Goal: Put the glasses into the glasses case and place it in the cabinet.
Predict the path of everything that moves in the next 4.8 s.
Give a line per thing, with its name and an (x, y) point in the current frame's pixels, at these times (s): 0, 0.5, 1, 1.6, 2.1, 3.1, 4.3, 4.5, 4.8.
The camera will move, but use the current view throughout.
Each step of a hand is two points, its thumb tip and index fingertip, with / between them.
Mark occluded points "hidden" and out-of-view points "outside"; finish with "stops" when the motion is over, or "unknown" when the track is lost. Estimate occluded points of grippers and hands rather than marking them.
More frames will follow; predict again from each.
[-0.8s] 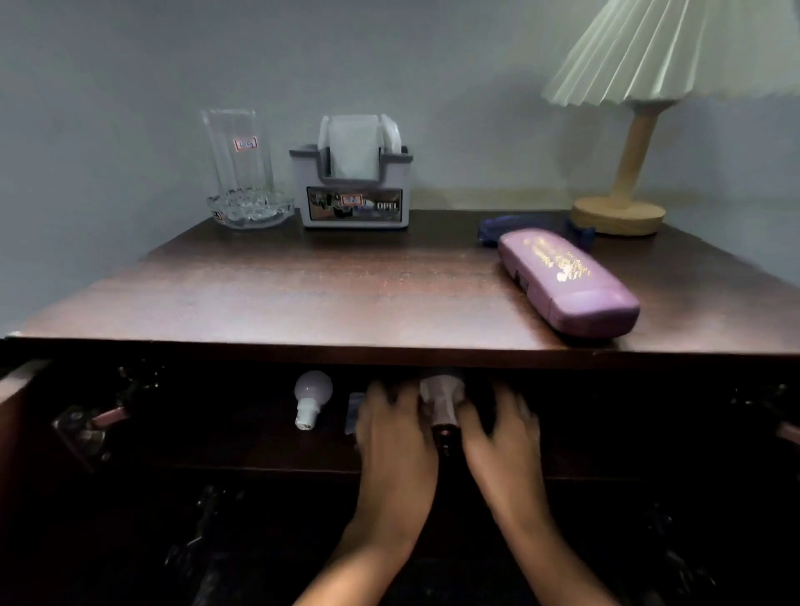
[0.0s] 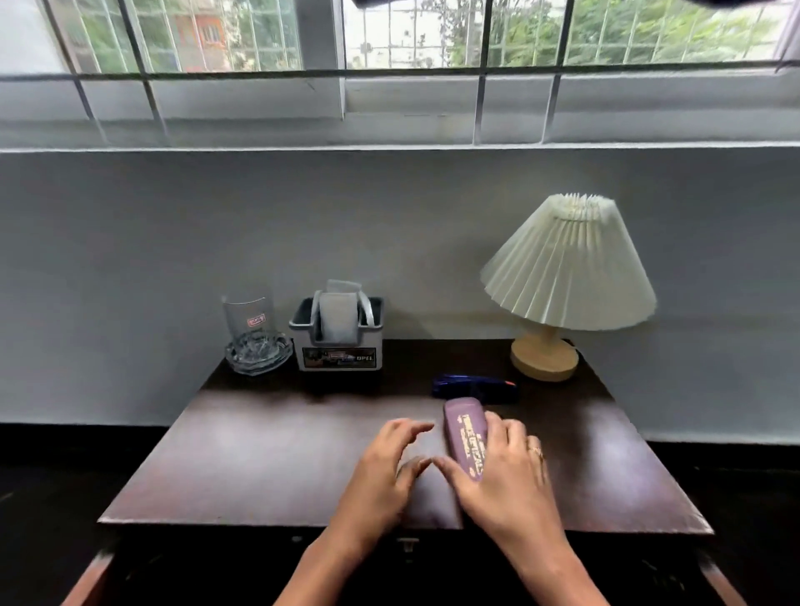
purple glasses case: (470, 440) (427, 449) (417, 447) (430, 430) (415, 411) (410, 407) (414, 425) (413, 422) (407, 451)
blue-framed glasses: (475, 389) (475, 389) (475, 389) (478, 386) (481, 383) (403, 420) hidden hidden hidden
left hand: (429, 454)/(439, 422) (431, 470)/(420, 412) (415, 459)/(399, 412) (413, 453)/(377, 369) (397, 446)/(358, 371) (402, 440)/(355, 364) (390, 428)/(373, 397) (389, 420)/(364, 389) (378, 421)/(354, 397)
right hand: (435, 464)/(485, 429) (448, 476)/(427, 419) (434, 451)/(433, 426) (431, 378)/(427, 376) (487, 383)/(478, 376) (436, 404)/(429, 379) (440, 423)/(427, 406) (433, 439)/(430, 399) (403, 486)/(413, 418)

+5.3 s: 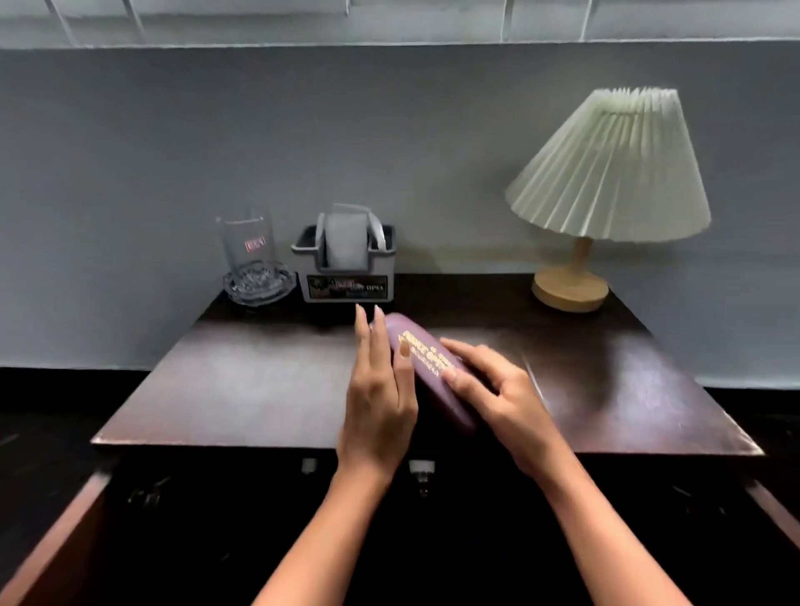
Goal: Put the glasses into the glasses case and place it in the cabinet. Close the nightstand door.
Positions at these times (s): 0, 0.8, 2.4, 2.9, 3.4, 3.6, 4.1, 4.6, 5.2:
purple glasses case: (431, 370) (491, 585) (483, 480) (483, 480) (483, 480) (483, 480) (483, 480) hidden hidden
dark wooden cabinet door: (62, 558) (62, 558) (62, 558) (62, 558) (62, 558) (62, 558) (209, 576) (287, 512) (299, 490)
dark wooden cabinet door: (775, 550) (775, 550) (775, 550) (775, 550) (724, 556) (669, 539) (584, 516) (567, 476) (557, 460)
left hand: (403, 345)/(376, 303) outside/(466, 528) outside outside outside outside outside outside/(342, 567) (397, 538)/(386, 473)
right hand: (442, 372)/(434, 341) outside/(505, 547) unknown

